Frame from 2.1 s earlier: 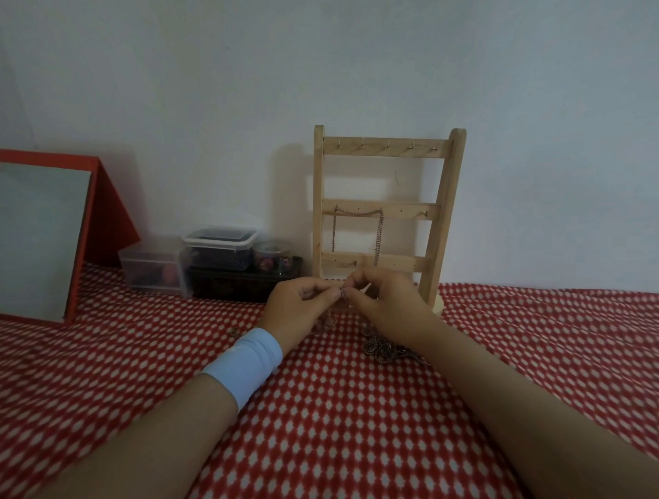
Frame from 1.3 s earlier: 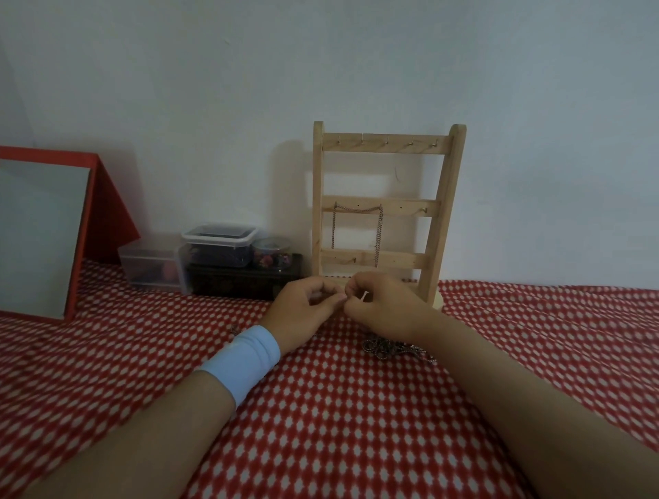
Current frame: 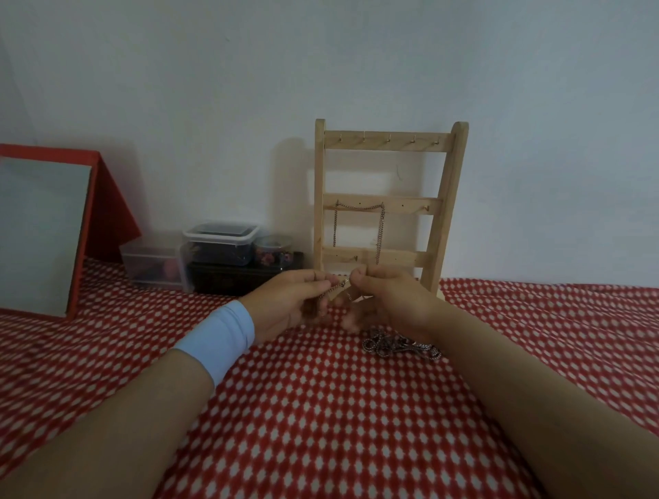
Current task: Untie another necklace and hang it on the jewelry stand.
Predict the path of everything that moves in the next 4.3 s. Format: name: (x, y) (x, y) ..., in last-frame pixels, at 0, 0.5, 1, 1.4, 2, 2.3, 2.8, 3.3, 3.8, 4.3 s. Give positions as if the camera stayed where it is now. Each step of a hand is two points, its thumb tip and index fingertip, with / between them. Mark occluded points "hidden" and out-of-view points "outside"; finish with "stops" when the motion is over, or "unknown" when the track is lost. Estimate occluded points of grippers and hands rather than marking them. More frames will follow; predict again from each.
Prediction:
thin chain necklace: (339, 284) (338, 288) (338, 294) (341, 294) (339, 293) (343, 297) (343, 294) (344, 298) (347, 290) (347, 287)
left hand: (330, 285)/(343, 285) (332, 285)/(338, 293) (335, 295)/(340, 296) (335, 289)/(339, 293) (334, 290)/(341, 297) (337, 293)/(347, 296) (339, 287)/(343, 293) (341, 291)/(343, 298) (340, 288)/(347, 281) (341, 280)/(346, 288)
right hand: (350, 276)/(340, 290) (349, 286)/(348, 282) (338, 288)/(340, 301) (346, 287)/(343, 301) (342, 290)/(341, 289) (345, 292)/(343, 295) (344, 290)/(340, 289) (346, 291)/(347, 299) (351, 280)/(353, 291) (349, 278)/(350, 292)

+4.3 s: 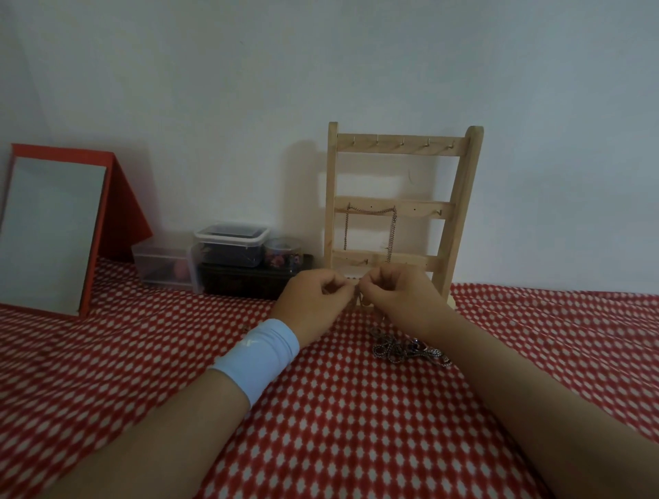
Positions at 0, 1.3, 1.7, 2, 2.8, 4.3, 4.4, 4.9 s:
thin chain necklace: (358, 291) (357, 280) (390, 310) (341, 318) (352, 279) (353, 311) (351, 307) (348, 265)
left hand: (353, 284)/(357, 292) (322, 291)/(320, 305) (294, 291)/(284, 313) (283, 302)/(262, 309) (355, 290)/(361, 289) (323, 321)/(304, 344) (324, 296)/(310, 321) (337, 255)/(329, 275)
right hand: (361, 281)/(361, 296) (394, 246)/(378, 265) (406, 241)/(409, 267) (361, 309)/(369, 310) (354, 253)/(351, 256) (367, 293)/(359, 286) (370, 289)/(361, 283) (361, 263)/(354, 285)

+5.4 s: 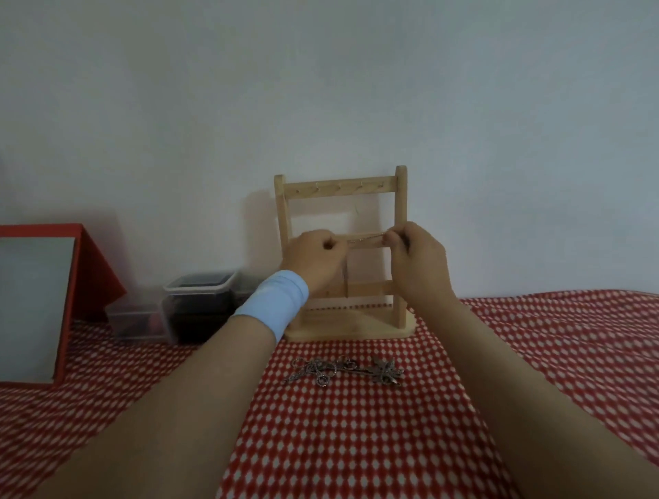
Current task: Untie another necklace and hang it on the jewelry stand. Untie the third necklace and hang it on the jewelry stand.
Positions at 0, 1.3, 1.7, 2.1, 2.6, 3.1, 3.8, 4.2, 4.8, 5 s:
thin chain necklace: (367, 239) (379, 269) stops
tangled silver pendant necklaces: (348, 370) (348, 370) (340, 372) (318, 355) (324, 360) (304, 353) (304, 359) (298, 359) (298, 352) (297, 349)
left hand: (341, 242)/(340, 260) (362, 297)/(352, 320) (322, 372)/(318, 365) (300, 321)/(305, 334) (288, 350)/(286, 350) (308, 316)/(316, 324) (304, 348)/(308, 362) (297, 335)/(304, 350) (304, 314)/(308, 330) (294, 322)/(308, 326)
right hand: (394, 233)/(385, 238) (374, 308)/(388, 320) (334, 377)/(322, 350) (328, 349)/(323, 353) (327, 319)/(319, 298) (316, 326)/(310, 294) (329, 326)/(309, 323) (315, 344)/(310, 350) (300, 325)/(315, 350) (301, 331)/(305, 339)

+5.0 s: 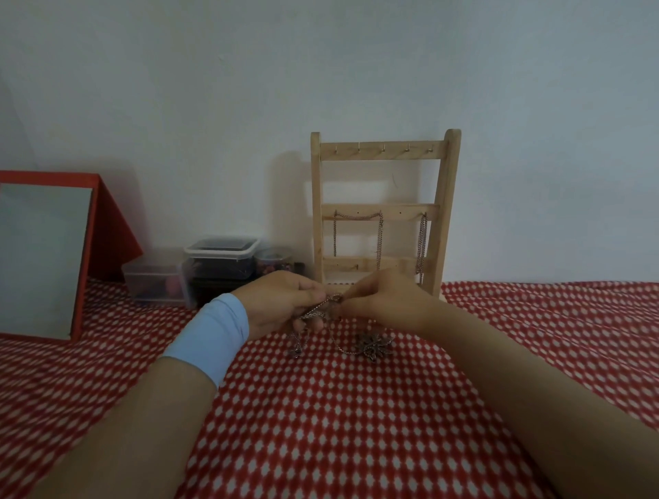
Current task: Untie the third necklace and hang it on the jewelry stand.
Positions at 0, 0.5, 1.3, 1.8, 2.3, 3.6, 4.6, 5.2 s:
tangled silver pendant necklaces: (332, 321) (332, 323) (332, 325) (333, 328) (309, 334) (336, 330) (320, 313) (330, 302)
left hand: (326, 294)/(340, 299) (332, 298)/(338, 306) (333, 292)/(334, 309) (335, 291)/(333, 311) (275, 283)/(274, 299) (318, 283)/(324, 286) (327, 289)/(328, 281) (343, 280)/(344, 271)
right hand: (335, 303)/(337, 312) (334, 312)/(330, 303) (341, 305)/(337, 313) (336, 303)/(338, 313) (347, 340)/(339, 322) (350, 319)/(334, 318) (349, 303)/(345, 313) (355, 255)/(344, 268)

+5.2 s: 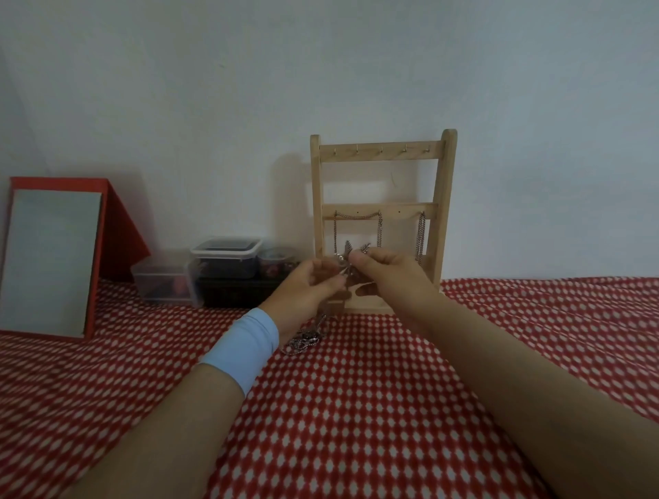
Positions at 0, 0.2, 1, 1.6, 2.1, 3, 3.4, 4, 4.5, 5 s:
tangled silver pendant necklaces: (331, 299) (336, 306) (325, 337) (323, 345) (318, 338) (346, 329) (340, 326) (335, 320) (351, 305) (345, 299)
left hand: (343, 278)/(344, 270) (344, 303)/(345, 317) (342, 311)/(347, 329) (279, 346)/(289, 334) (300, 300)/(301, 314) (333, 317)/(331, 317) (319, 334)/(303, 345) (230, 342)/(219, 341) (349, 297)/(357, 294) (333, 291)/(342, 285)
right hand: (355, 254)/(344, 266) (378, 237)/(366, 245) (355, 318)/(335, 296) (366, 349)/(358, 338) (328, 341)/(316, 330) (355, 311)/(344, 310) (348, 326)/(335, 321) (372, 281)/(359, 292) (357, 260)/(350, 271) (358, 261)/(352, 272)

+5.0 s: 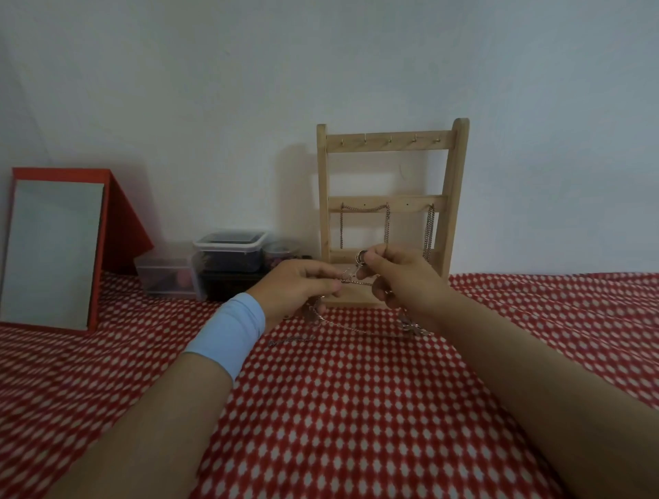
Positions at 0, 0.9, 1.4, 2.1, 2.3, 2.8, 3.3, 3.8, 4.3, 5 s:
tangled silver pendant necklaces: (352, 293) (335, 310) (333, 322) (346, 302) (349, 302) (353, 301) (346, 299) (346, 301) (345, 311) (341, 292)
left hand: (340, 285)/(349, 279) (339, 285)/(342, 284) (343, 294)/(340, 320) (357, 269)/(347, 304) (347, 284)/(349, 301) (350, 281)/(349, 293) (331, 273)/(331, 287) (344, 267)/(349, 275) (324, 296)/(329, 298) (321, 285)/(338, 282)
right hand: (366, 254)/(359, 266) (351, 282)/(348, 294) (342, 300)/(340, 313) (350, 274)/(355, 289) (348, 268)/(343, 292) (353, 277)/(359, 289) (350, 293)/(351, 294) (347, 276)/(343, 276) (350, 288)/(357, 314) (361, 285)/(352, 290)

